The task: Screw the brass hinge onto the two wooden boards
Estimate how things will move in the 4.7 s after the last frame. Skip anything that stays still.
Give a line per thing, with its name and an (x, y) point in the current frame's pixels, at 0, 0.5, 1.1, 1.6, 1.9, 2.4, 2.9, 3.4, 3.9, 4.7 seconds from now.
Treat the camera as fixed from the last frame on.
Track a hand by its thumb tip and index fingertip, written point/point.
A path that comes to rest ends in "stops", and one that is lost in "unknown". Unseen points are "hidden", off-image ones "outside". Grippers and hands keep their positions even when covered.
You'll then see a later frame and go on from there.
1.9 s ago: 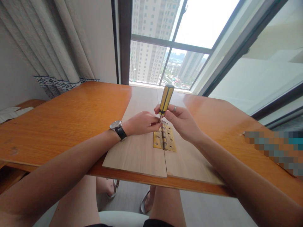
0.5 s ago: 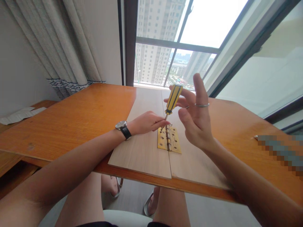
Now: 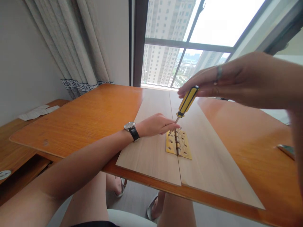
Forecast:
left hand: (181, 127)/(165, 134) (179, 127)/(168, 134) (178, 126)/(181, 130) (178, 126)/(178, 128) (179, 126)/(173, 131) (179, 127)/(174, 132) (178, 128)/(172, 133) (178, 129)/(170, 134) (177, 128)/(166, 134) (179, 129)/(169, 134)
right hand: (192, 97)/(186, 90) (183, 102)/(190, 95) (190, 98)/(188, 93) (182, 98)/(187, 96) (188, 96)/(181, 90) (195, 99)/(194, 95) (201, 93)/(188, 92) (193, 95)/(187, 97) (194, 91)/(181, 94) (192, 97)/(186, 101)

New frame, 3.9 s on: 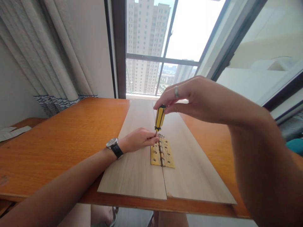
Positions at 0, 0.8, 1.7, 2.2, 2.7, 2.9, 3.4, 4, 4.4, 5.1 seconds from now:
left hand: (159, 139)/(150, 145) (161, 140)/(153, 145) (157, 131)/(155, 140) (160, 137)/(148, 142) (160, 138)/(151, 144) (160, 137)/(156, 143) (160, 137)/(155, 144) (159, 135)/(153, 141) (158, 134)/(149, 142) (158, 135)/(155, 141)
right hand: (163, 108)/(154, 110) (163, 112)/(160, 115) (161, 108)/(164, 111) (158, 107)/(153, 108) (158, 112)/(158, 114) (152, 113)/(158, 113) (160, 109)/(152, 110) (152, 113)/(154, 110) (160, 106)/(148, 108) (155, 112)/(155, 110)

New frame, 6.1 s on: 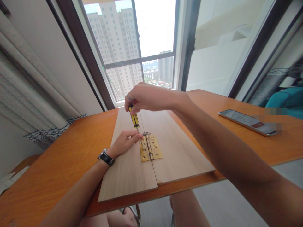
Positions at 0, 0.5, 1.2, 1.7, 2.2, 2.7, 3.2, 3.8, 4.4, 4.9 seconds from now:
yellow and black screwdriver: (136, 123) (135, 123) (133, 125) (134, 125) (133, 113) (154, 115) (154, 114) (163, 112) (159, 115) (158, 116)
small metal screw: hidden hidden hidden hidden hidden (142, 135) (140, 135) (142, 141) (144, 151) (144, 151)
left hand: (142, 134)/(142, 142) (142, 135)/(142, 142) (141, 135)/(142, 143) (142, 136)/(143, 142) (135, 128)/(139, 129) (141, 137)/(142, 137) (137, 133)/(139, 135) (142, 140)/(144, 141) (146, 149)/(147, 147) (146, 151)/(146, 148)
right hand: (131, 113)/(128, 114) (123, 117)/(134, 113) (127, 117)/(121, 117) (125, 119)/(128, 112) (129, 102)/(128, 101) (155, 101)/(155, 101) (157, 99)/(156, 100) (163, 92)/(160, 95) (158, 96)/(155, 97) (159, 95)/(155, 96)

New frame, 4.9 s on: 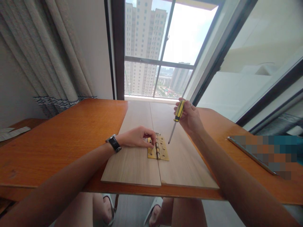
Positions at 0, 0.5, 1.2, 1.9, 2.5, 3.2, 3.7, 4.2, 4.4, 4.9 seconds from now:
yellow and black screwdriver: (177, 120) (167, 120) (166, 121) (163, 123) (157, 124) stops
small metal screw: (153, 148) (153, 148) (153, 148) (152, 148) (151, 147) (151, 146) (150, 143) (151, 143) (152, 141) (157, 143)
left hand: (155, 148)/(155, 146) (156, 150)/(156, 142) (156, 150)/(154, 144) (155, 150)/(154, 144) (155, 151)/(154, 145) (156, 151)/(156, 145) (158, 145)/(158, 146) stops
right hand: (186, 101)/(180, 101) (180, 103)/(175, 100) (178, 105)/(173, 101) (173, 107)/(167, 101) (161, 111)/(155, 109) (157, 114)/(166, 112) (153, 114)/(147, 115) (155, 117)/(159, 117) (158, 115)/(151, 113) (158, 114)/(162, 113)

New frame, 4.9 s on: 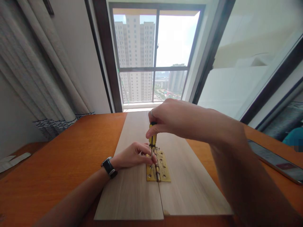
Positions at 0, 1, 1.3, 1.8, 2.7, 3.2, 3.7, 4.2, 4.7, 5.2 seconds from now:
yellow and black screwdriver: (152, 143) (154, 141) (154, 142) (155, 142) (153, 145) (151, 145) (152, 145) (153, 146) (152, 147) (149, 149)
right hand: (149, 134)/(154, 131) (157, 127)/(154, 131) (154, 132)/(156, 132) (157, 127)/(155, 129) (153, 132)/(151, 133) (152, 129)/(141, 133) (153, 130)/(146, 132) (154, 133)/(149, 137) (150, 135)/(151, 142) (146, 139)/(146, 144)

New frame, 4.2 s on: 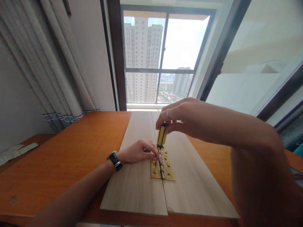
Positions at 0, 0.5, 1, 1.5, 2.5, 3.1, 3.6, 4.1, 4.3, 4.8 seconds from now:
yellow and black screwdriver: (160, 143) (159, 145) (157, 146) (156, 144) (157, 142) (158, 145) (156, 146) (155, 149) (156, 150) (158, 146)
right hand: (164, 130)/(158, 133) (161, 131)/(160, 138) (156, 134)/(155, 140) (156, 134)/(155, 137) (154, 130)/(150, 132) (159, 131)/(157, 138) (153, 138)/(153, 140) (158, 139)/(154, 147) (160, 141)/(153, 154) (156, 134)/(158, 138)

